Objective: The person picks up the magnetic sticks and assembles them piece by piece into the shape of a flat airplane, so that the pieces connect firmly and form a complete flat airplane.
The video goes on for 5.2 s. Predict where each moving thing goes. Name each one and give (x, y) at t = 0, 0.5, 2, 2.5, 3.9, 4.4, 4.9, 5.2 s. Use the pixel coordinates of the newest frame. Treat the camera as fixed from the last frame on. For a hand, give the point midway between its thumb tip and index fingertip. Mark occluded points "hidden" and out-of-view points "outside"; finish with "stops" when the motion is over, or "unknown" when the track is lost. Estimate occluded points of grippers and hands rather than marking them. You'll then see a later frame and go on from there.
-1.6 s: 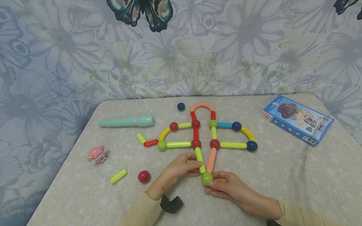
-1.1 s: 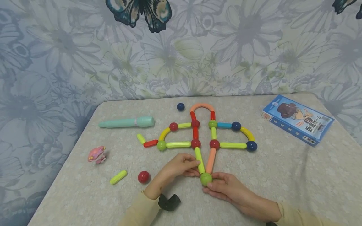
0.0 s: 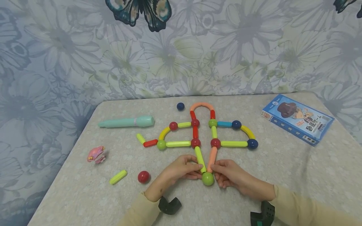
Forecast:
left hand: (197, 165) (198, 166) (203, 166) (201, 161) (202, 167) (203, 167) (203, 167) (179, 159)

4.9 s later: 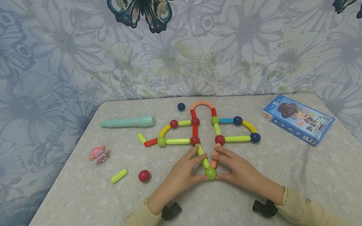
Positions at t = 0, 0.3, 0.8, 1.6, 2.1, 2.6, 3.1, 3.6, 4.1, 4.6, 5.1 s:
short lime green magnetic stick: (119, 176) (119, 176) (121, 174) (196, 186) (203, 186) stops
red magnetic ball: (144, 176) (144, 176) (144, 176) (144, 176) (144, 176) (144, 176) (144, 176) (144, 176) (144, 176) (152, 180) (191, 198)
left hand: (203, 166) (179, 158) (122, 169) (193, 182) (201, 183) (202, 183) (201, 185) (197, 189) (140, 168) (152, 181) (188, 199)
right hand: (209, 169) (211, 165) (213, 162) (214, 160) (214, 160) (214, 160) (206, 177) (201, 180) stops

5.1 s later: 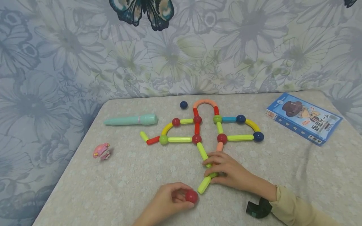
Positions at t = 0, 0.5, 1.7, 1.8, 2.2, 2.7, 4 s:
short red magnetic stick: (153, 141) (153, 141) (153, 141) (153, 141) (153, 140) (154, 139) (223, 189)
left hand: (189, 198) (191, 197) (162, 150) (154, 143) (152, 140) (152, 139) (220, 189)

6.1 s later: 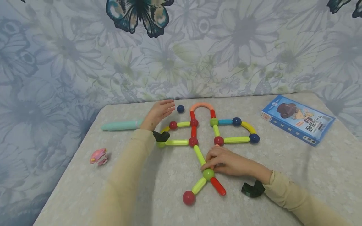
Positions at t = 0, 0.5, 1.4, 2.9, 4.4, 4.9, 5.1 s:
dark blue magnetic ball: (180, 109) (180, 109) (227, 211) (226, 203) stops
short lime green magnetic stick: (141, 141) (141, 141) (141, 141) (141, 141) (141, 141) (146, 141) (171, 165)
left hand: (170, 104) (177, 108) (224, 209) (184, 201) (135, 136) (145, 139) (168, 160)
right hand: (202, 171) (201, 171) (202, 174) (201, 174) (219, 203) stops

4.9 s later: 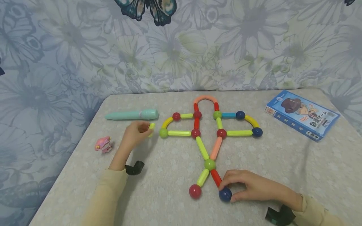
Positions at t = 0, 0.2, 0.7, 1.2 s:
short lime green magnetic stick: (151, 130) (176, 152) (207, 189) hidden
left hand: (148, 129) (171, 150) (205, 188) unknown

